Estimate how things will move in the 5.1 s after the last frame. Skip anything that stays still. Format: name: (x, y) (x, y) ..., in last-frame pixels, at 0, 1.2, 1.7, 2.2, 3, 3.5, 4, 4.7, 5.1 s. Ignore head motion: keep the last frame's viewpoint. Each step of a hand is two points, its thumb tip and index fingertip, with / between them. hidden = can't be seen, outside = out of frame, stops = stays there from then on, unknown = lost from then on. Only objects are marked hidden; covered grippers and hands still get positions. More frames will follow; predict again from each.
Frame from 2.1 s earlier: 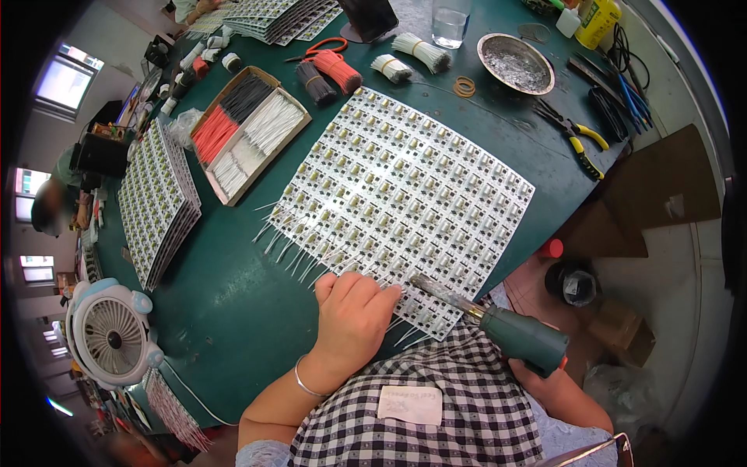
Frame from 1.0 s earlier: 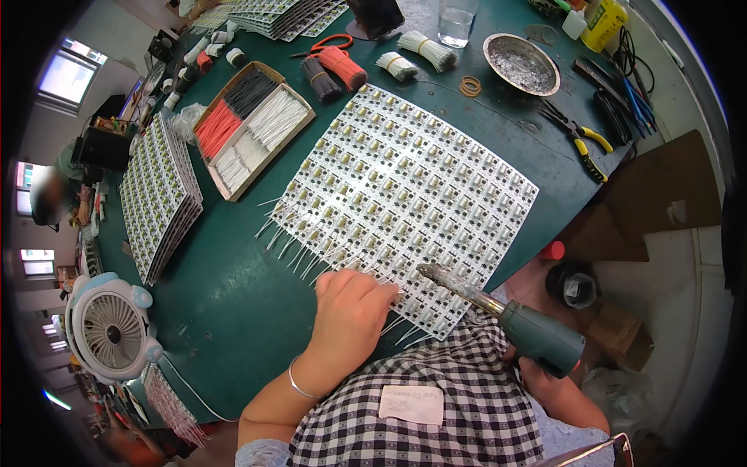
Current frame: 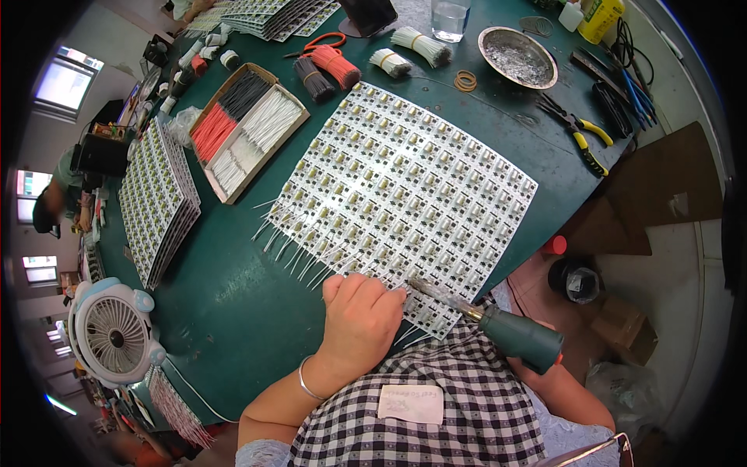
green soldering gun: (508, 332) (530, 342) (515, 338) (536, 341) (529, 341) (516, 339) (535, 338) (541, 346) (527, 346)
left hand: (396, 300)/(397, 301) (400, 310)/(411, 304) (398, 305)/(407, 301) (401, 304)/(407, 302) (406, 314)/(414, 310) (409, 309)/(413, 310) (408, 310)/(412, 308) (403, 319)/(415, 313) (414, 317)/(423, 315)
right hand: (500, 356)/(502, 338) (520, 367)/(519, 349) (510, 366)/(515, 347) (516, 372)/(516, 353) (517, 367)/(516, 352) (507, 364)/(508, 349) (515, 365)/(515, 349) (525, 368)/(524, 350) (518, 373)/(521, 355)

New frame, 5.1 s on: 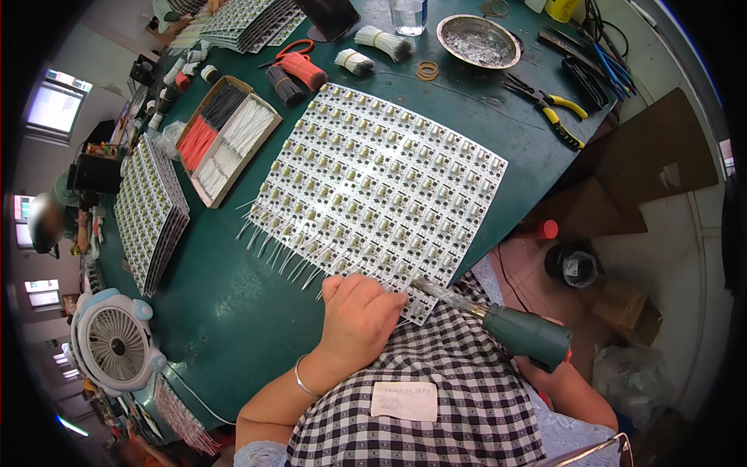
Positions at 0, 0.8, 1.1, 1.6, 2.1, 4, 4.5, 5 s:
green soldering gun: (514, 328) (527, 329) (526, 332) (514, 331) (518, 339) (549, 328) (532, 336) (517, 336)
right hand: (508, 357)/(508, 338) (512, 362)/(511, 341) (516, 361)/(514, 342) (508, 355)/(507, 340) (504, 362)/(503, 343) (526, 352)/(524, 329) (521, 364)/(521, 344) (515, 364)/(517, 347)

